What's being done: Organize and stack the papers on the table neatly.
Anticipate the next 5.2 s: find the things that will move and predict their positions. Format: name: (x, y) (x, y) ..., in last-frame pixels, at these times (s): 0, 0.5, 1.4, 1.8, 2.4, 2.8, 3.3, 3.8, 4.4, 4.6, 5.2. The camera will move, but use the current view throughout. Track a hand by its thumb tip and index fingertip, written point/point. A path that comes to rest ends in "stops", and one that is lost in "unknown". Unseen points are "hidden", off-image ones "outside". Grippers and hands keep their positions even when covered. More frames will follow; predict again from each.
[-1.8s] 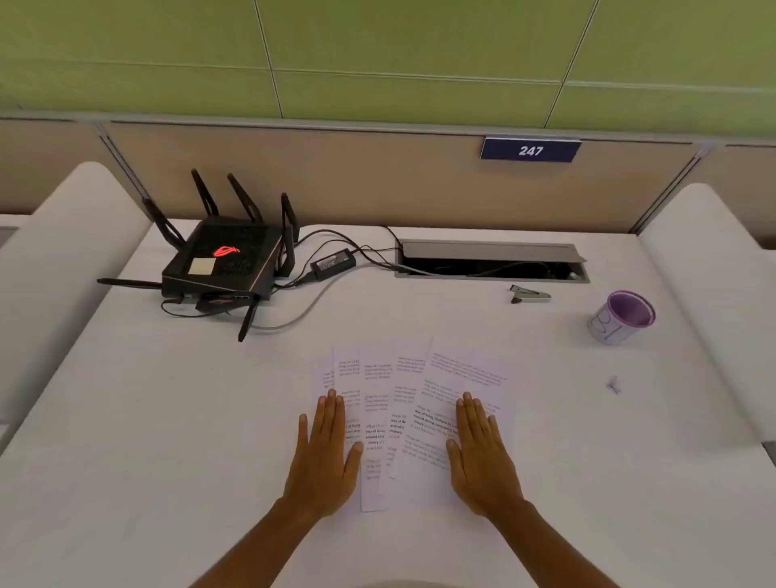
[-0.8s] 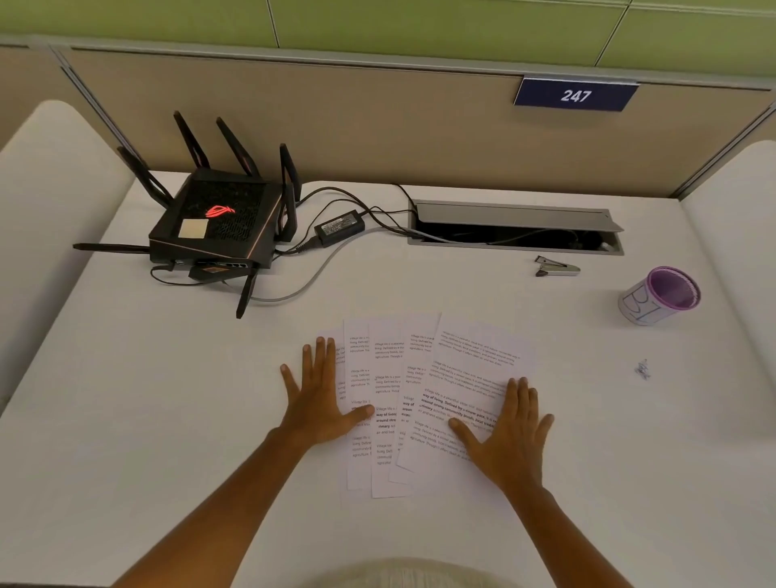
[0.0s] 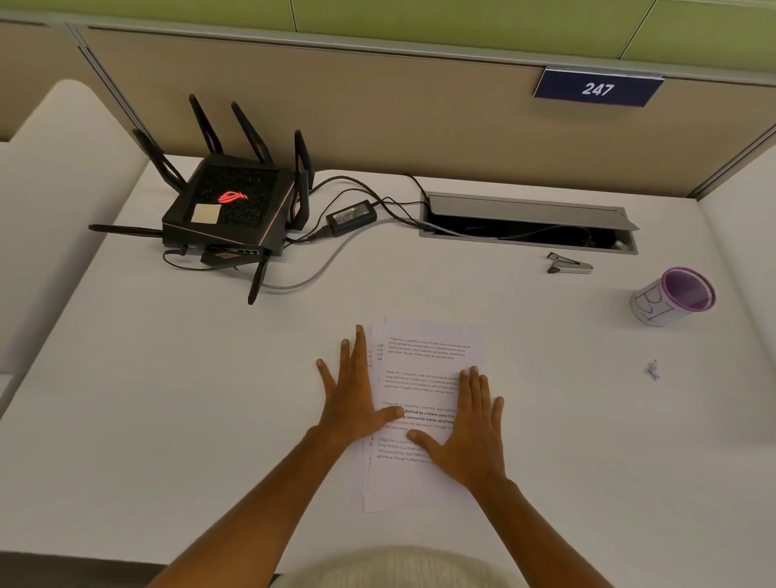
stack of printed white papers: (421, 412) (423, 416) (446, 387) (465, 373) (453, 380) (450, 376) (401, 359) (425, 389) (449, 385) (443, 403) (431, 407)
left hand: (409, 402)/(361, 333) (398, 396)/(357, 334) (394, 365)/(386, 346) (404, 358)/(388, 329) (410, 383)/(389, 359) (413, 392)/(392, 364) (380, 387)/(371, 369) (336, 392)/(338, 377) (386, 406)/(373, 391) (388, 419)/(376, 402) (374, 410)/(367, 400)
right hand: (410, 428)/(467, 373) (409, 436)/(469, 375) (478, 391)/(490, 373) (493, 382)/(525, 352) (479, 399)/(498, 371) (477, 406)/(491, 380) (492, 427)/(487, 405) (493, 425)/(496, 408) (516, 410)/(518, 396) (507, 419)/(507, 407) (512, 415)/(512, 405)

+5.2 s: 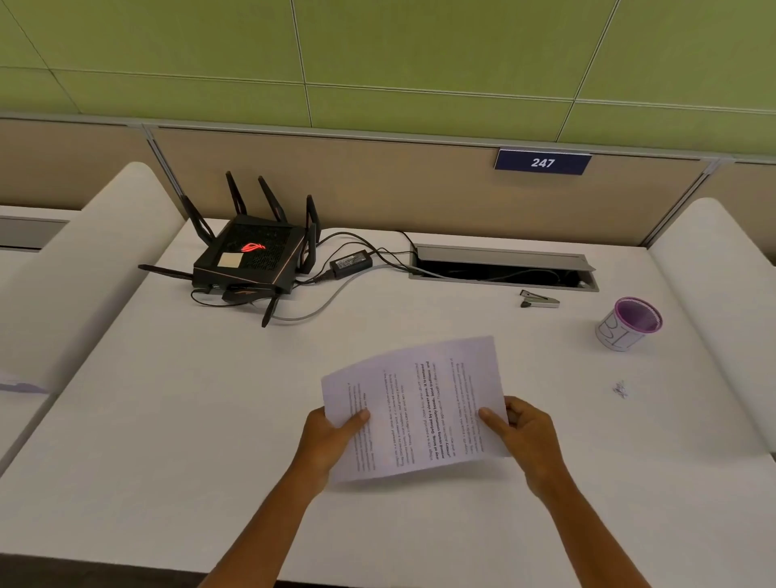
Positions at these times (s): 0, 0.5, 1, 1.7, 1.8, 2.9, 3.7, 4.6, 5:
stack of printed white papers: (416, 410) (414, 410) (424, 397) (431, 375) (430, 371) (399, 385) (426, 399) (425, 420) (427, 437)
left hand: (366, 410)/(359, 404) (390, 429)/(379, 417) (370, 389)/(370, 379) (399, 378)/(394, 367) (399, 376)/(394, 367) (359, 399)/(350, 382) (364, 404)/(358, 392) (371, 423)/(373, 404) (403, 376)/(412, 372)
right hand: (484, 412)/(484, 404) (447, 414)/(450, 396) (458, 394)/(456, 379) (460, 383)/(460, 370) (459, 381)/(460, 367) (461, 408)/(463, 393) (479, 411)/(482, 401) (474, 374)/(470, 370) (454, 379)/(448, 370)

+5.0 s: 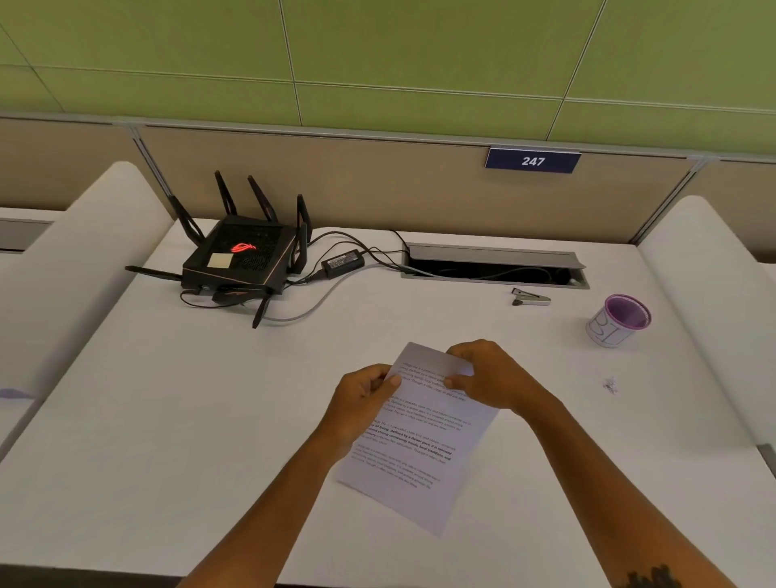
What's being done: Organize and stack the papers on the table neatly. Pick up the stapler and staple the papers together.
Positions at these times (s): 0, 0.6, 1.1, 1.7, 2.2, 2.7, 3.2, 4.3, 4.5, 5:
stack of printed white papers: (420, 436) (427, 427) (424, 414) (419, 404) (411, 410) (403, 432) (389, 453) (383, 453) (384, 452) (389, 453)
small silver stapler: (530, 298) (530, 298) (530, 298) (526, 296) (518, 320) (458, 344) (431, 366) (423, 367) stops
left hand: (395, 376)/(404, 372) (411, 352)/(419, 354) (410, 345)/(416, 351) (403, 348)/(410, 352) (399, 354)/(405, 358) (397, 368)/(403, 371) (395, 379)/(399, 384) (417, 374)/(414, 364) (415, 372)/(412, 374) (414, 372)/(411, 378)
right hand: (446, 379)/(440, 370) (455, 373)/(454, 367) (508, 329)/(515, 318) (517, 308)/(522, 288) (507, 327)/(511, 313) (447, 354)/(444, 338) (418, 377)/(413, 357) (415, 372)/(413, 362) (419, 372)/(417, 366) (420, 369)/(419, 369)

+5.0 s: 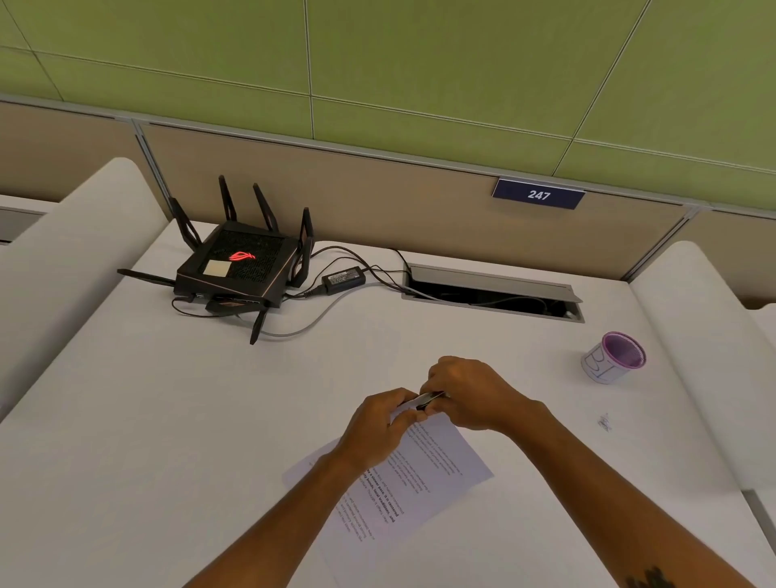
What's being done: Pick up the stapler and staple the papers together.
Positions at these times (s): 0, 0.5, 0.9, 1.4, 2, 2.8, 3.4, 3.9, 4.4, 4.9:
stack of printed white papers: (390, 489) (394, 479) (401, 469) (427, 446) (438, 428) (408, 445) (393, 402) (383, 360) (375, 351) (373, 353)
small silver stapler: (430, 399) (454, 367) (442, 419) (459, 432) (498, 424) (500, 440) (469, 422) (442, 369) (430, 352) (429, 354)
left hand: (420, 404)/(415, 408) (405, 398)/(403, 389) (392, 379)/(397, 378) (420, 387)/(430, 375) (458, 461)/(419, 377) (378, 425)/(382, 397) (363, 384)/(358, 360) (354, 354)/(348, 328) (350, 342)/(346, 322) (344, 350)/(339, 328)
right hand: (426, 401)/(425, 400) (444, 383)/(444, 353) (419, 423)/(428, 412) (431, 415)/(437, 397) (459, 407)/(459, 393) (461, 423)/(470, 407) (441, 413)/(444, 408) (421, 371)/(424, 367) (414, 358)/(419, 356) (414, 359)/(420, 356)

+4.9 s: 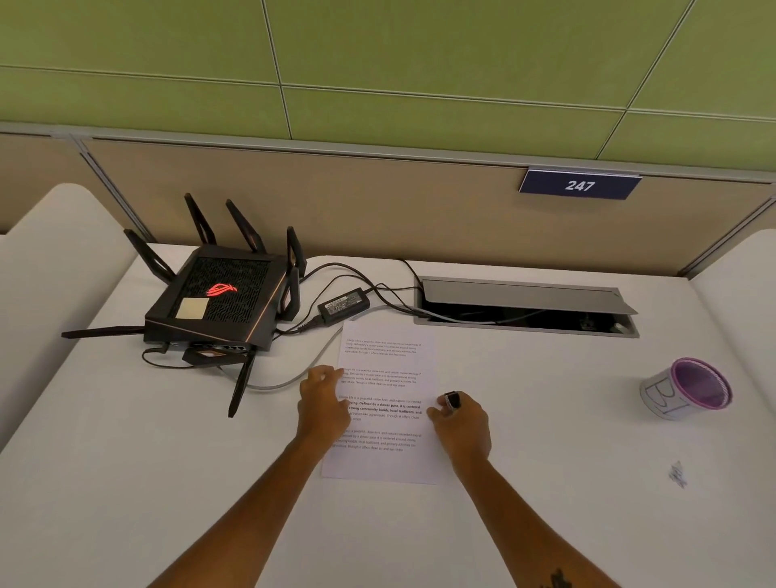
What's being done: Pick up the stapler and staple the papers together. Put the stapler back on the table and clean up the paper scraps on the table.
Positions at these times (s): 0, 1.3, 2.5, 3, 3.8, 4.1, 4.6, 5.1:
small silver stapler: (451, 401) (567, 356) (575, 353) stops
small white paper scraps: (678, 474) (678, 474) (678, 474) (676, 474) (673, 474) (682, 471) (697, 466) (712, 462)
left hand: (348, 400)/(340, 371) (453, 449)/(419, 407) (531, 492)/(492, 442) (605, 549)/(554, 481) (608, 564)/(556, 487) stops
right hand: (433, 408)/(440, 403) (566, 369)/(567, 359) (567, 477)/(579, 432) (676, 509)/(693, 473) (687, 488)/(677, 483) (689, 492)/(678, 495) (706, 518)/(687, 505) (714, 460)/(708, 456)

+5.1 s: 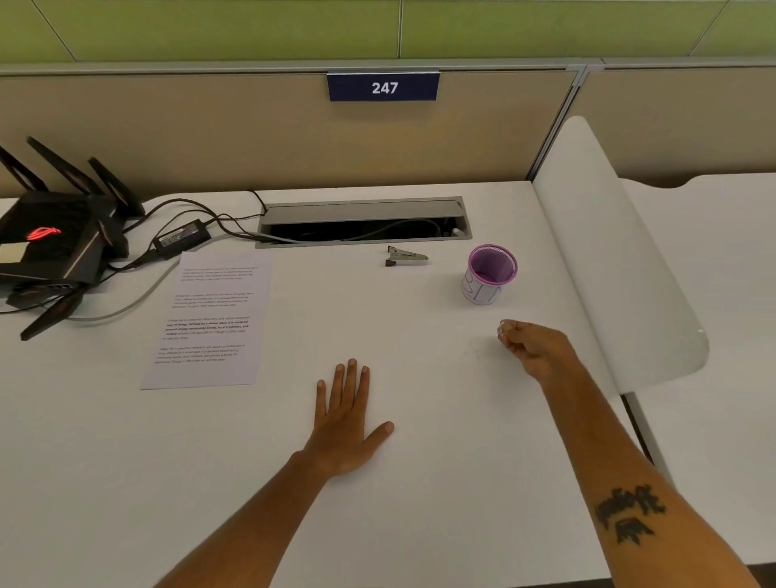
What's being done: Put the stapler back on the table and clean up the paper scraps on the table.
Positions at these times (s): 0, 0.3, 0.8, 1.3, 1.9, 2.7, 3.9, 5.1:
small white paper scraps: (501, 331) (512, 270) (493, 266) (485, 276) stops
right hand: (501, 329)/(499, 327) (514, 270)/(515, 266) (501, 251)/(505, 250) (506, 249)/(504, 245) (479, 361)/(492, 343) (448, 379)/(461, 343) (476, 350)/(466, 347) (512, 266)/(507, 255)

